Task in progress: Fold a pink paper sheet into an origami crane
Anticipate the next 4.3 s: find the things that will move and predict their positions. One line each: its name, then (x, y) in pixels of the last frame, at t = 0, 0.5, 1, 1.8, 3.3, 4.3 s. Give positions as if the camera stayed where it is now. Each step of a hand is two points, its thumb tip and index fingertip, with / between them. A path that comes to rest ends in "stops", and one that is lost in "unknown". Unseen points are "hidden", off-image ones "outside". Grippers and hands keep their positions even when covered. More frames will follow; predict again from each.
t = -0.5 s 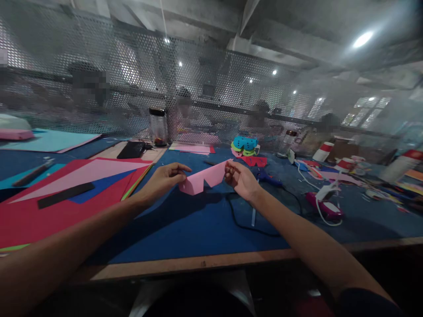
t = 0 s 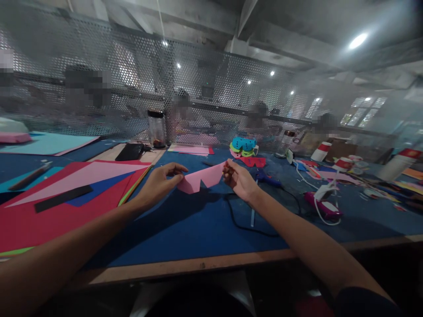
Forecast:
pink paper cutout: (202, 176) (197, 177) (197, 180) (196, 183) (201, 189) (170, 176)
left hand: (185, 175)/(188, 173) (178, 172)/(182, 170) (181, 174)/(185, 176) (180, 174)/(187, 171) (204, 179)/(200, 177) (206, 181)/(207, 184)
right hand: (227, 159)/(226, 165) (222, 163)/(220, 169) (220, 165)/(219, 172) (218, 167)/(219, 173) (212, 173)/(211, 180) (212, 178)/(211, 180)

